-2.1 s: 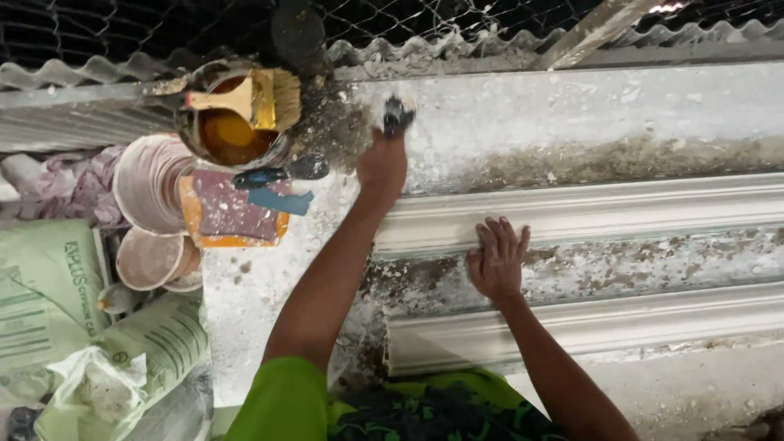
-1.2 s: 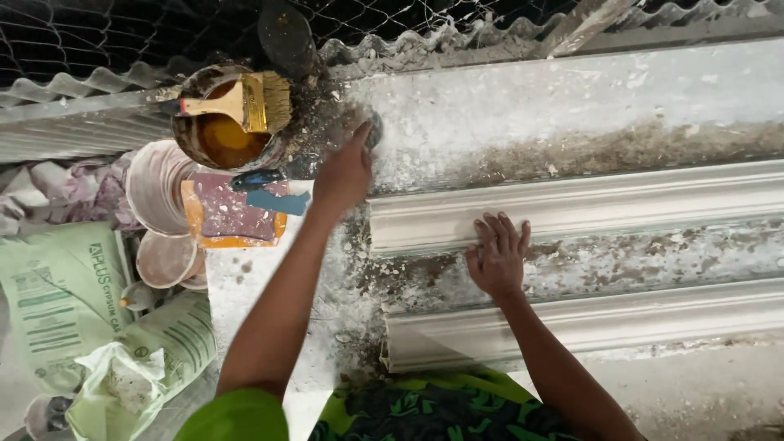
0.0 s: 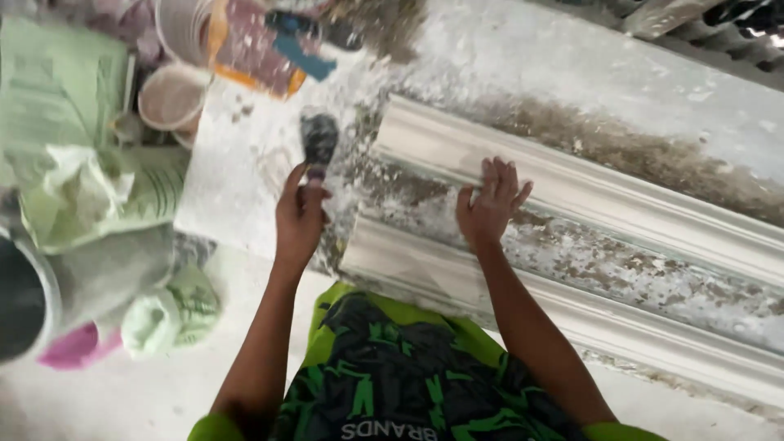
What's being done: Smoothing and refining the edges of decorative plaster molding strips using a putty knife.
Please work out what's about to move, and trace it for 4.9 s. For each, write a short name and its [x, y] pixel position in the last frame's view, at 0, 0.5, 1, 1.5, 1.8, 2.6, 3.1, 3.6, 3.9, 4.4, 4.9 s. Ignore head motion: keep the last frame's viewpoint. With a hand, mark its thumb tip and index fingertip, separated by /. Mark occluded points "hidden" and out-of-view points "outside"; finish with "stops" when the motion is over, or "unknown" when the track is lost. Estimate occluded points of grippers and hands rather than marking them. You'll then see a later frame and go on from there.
putty knife with dark handle: [317, 159] [389, 278] [410, 285] [386, 287] [406, 284] [360, 273] [346, 266] [368, 267] [343, 253] [179, 191] [189, 191]
left hand: [318, 186]/[309, 164] [387, 289]/[393, 283] [374, 301]/[372, 279] [360, 300]/[349, 274] [375, 295]/[376, 272] [331, 279]/[338, 264] [322, 276]/[328, 267] [339, 274]/[343, 264] [320, 274]/[291, 255] [192, 189]/[197, 194] [215, 204]/[193, 199]
right hand: [470, 188]/[486, 163] [423, 296]/[426, 291] [418, 312]/[416, 276] [395, 307]/[390, 278] [415, 305]/[410, 280] [369, 292]/[360, 266] [358, 287]/[349, 262] [376, 285]/[369, 260] [355, 277]/[363, 242] [357, 298]/[355, 257] [378, 297]/[381, 274]

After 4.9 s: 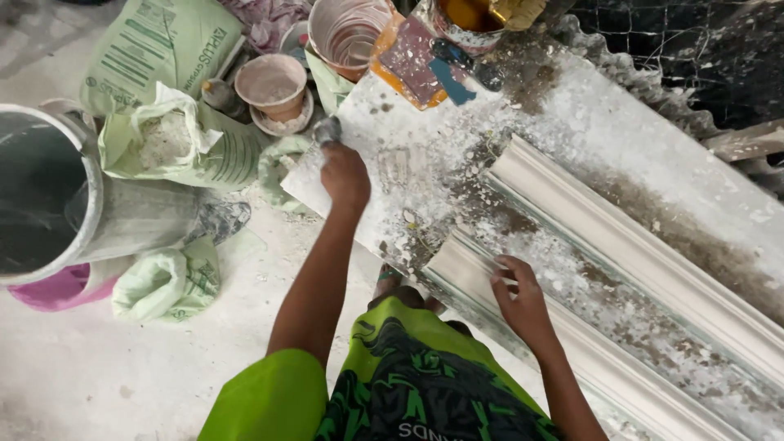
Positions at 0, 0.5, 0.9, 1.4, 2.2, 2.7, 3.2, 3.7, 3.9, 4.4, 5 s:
putty knife with dark handle: [328, 137] [448, 218] [476, 240] [479, 247] [480, 257] [500, 273] [546, 296] [575, 298] [589, 302] [562, 288] [591, 321]
left hand: [345, 156]/[328, 145] [444, 228]/[456, 204] [438, 227]/[464, 227] [441, 222]/[473, 232] [449, 243]/[471, 246] [471, 258]/[491, 261] [525, 285]/[531, 284] [549, 273]/[568, 280] [568, 278]/[580, 283] [534, 265]/[555, 274] [568, 303]/[582, 305]
right hand: [492, 277]/[497, 258] [545, 329]/[558, 317] [558, 364]/[598, 371] [551, 341]/[607, 362] [543, 339]/[603, 360] [543, 340]/[601, 358] [542, 342]/[599, 359] [607, 372]/[666, 389] [622, 389]/[691, 404] [629, 381]/[694, 392] [617, 379]/[672, 380]

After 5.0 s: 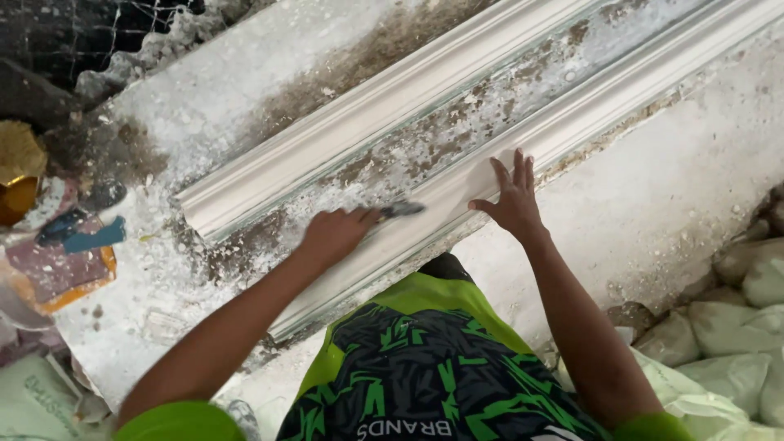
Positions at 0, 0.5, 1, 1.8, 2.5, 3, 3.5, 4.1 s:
putty knife with dark handle: [391, 212] [389, 215] [421, 199] [427, 196] [448, 172] [462, 164] [452, 176] [493, 152]
left hand: [360, 227]/[375, 210] [362, 230]/[375, 216] [394, 212]/[400, 203] [395, 212]/[408, 193] [414, 184]/[431, 169] [428, 180]/[448, 158] [412, 190]/[429, 172] [464, 167]/[475, 153]
right hand: [468, 206]/[494, 157] [470, 211]/[495, 158] [470, 212]/[515, 157] [467, 215]/[519, 168] [584, 149]/[613, 122] [583, 145]/[639, 104] [585, 146]/[645, 107] [588, 146]/[647, 104]

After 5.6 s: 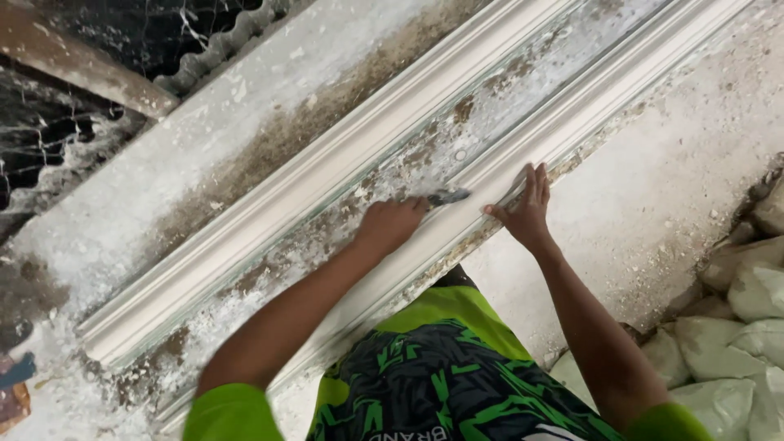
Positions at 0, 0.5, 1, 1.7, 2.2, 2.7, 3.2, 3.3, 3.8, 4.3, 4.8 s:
putty knife with dark handle: [437, 198] [418, 214] [498, 142] [502, 146] [523, 143] [553, 123] [552, 126] [566, 115] [581, 93] [609, 67] [653, 49]
left hand: [410, 218]/[422, 199] [386, 231]/[399, 213] [472, 157]/[478, 144] [476, 159]/[480, 148] [495, 165]/[502, 145] [528, 141]/[534, 126] [526, 144]/[529, 134] [540, 131]/[542, 123] [553, 111]/[562, 93] [580, 85]/[590, 68] [630, 69]/[633, 53]
right hand: [483, 210]/[532, 165] [484, 210]/[534, 166] [531, 185]/[570, 140] [580, 133]/[626, 92] [579, 137]/[626, 95] [580, 139]/[626, 98] [574, 147]/[618, 106] [574, 149]/[619, 107] [585, 135]/[627, 89] [691, 76]/[719, 40] [693, 64]/[744, 20]

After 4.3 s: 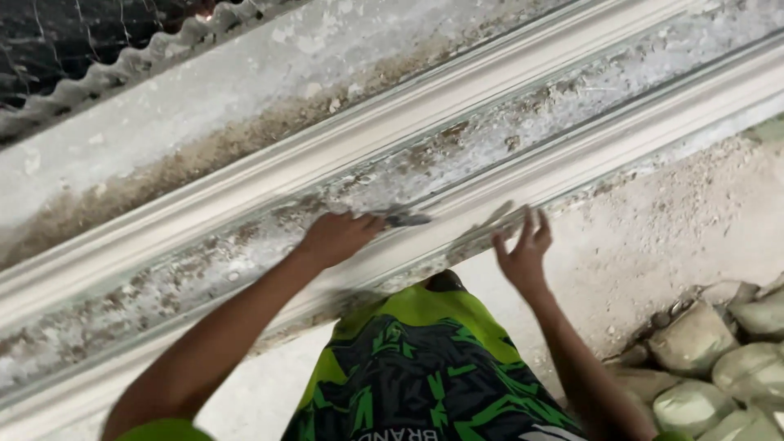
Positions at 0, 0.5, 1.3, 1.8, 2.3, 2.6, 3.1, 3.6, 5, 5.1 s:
putty knife with dark handle: [396, 220] [447, 209] [437, 219] [483, 196] [502, 188] [485, 198] [513, 192] [552, 180] [581, 158] [606, 147]
left hand: [359, 235]/[377, 217] [420, 224]/[431, 207] [407, 231]/[418, 217] [451, 209]/[462, 192] [469, 203]/[486, 182] [451, 215]/[469, 193] [485, 202]/[494, 190] [522, 190]/[533, 174] [552, 167]/[563, 151] [575, 160]/[586, 145]
right hand: [495, 236]/[526, 208] [508, 221]/[564, 190] [507, 224]/[562, 192] [508, 223]/[563, 192] [602, 185]/[643, 151] [595, 184]/[643, 144] [588, 189]/[633, 151] [592, 195]/[632, 155] [609, 183]/[652, 150] [625, 182]/[670, 147]

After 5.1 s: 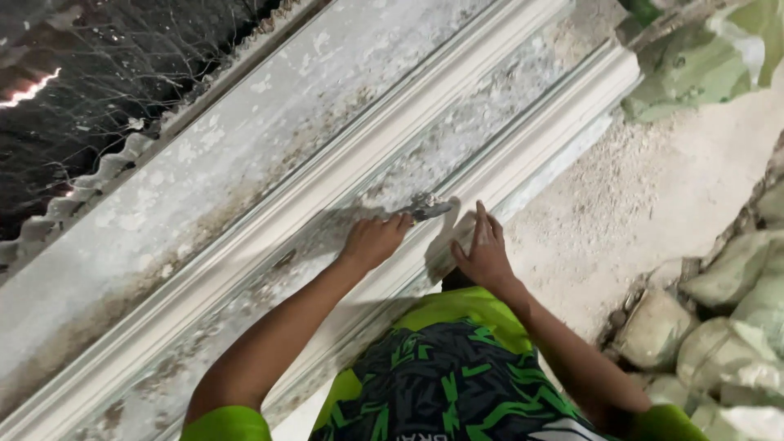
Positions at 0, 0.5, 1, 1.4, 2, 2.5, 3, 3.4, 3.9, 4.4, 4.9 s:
putty knife with dark handle: [421, 214] [448, 214] [498, 190] [531, 167] [568, 145] [582, 136] [580, 142] [591, 134] [608, 118] [609, 112] [554, 100]
left hand: [393, 234]/[403, 216] [417, 235]/[434, 211] [467, 211]/[487, 188] [510, 191]/[514, 170] [541, 165]/[552, 147] [557, 154]/[564, 140] [556, 157]/[566, 143] [569, 148]/[577, 133] [592, 129]/[591, 121] [592, 124]/[591, 117] [550, 106]/[549, 111]
right hand: [450, 244]/[477, 204] [555, 177]/[573, 142] [563, 177]/[603, 129] [559, 183]/[596, 139] [557, 191]/[590, 148] [577, 173]/[620, 145] [561, 182]/[606, 155] [564, 183]/[604, 156] [563, 184]/[605, 155] [559, 186]/[597, 158] [560, 186]/[598, 159]

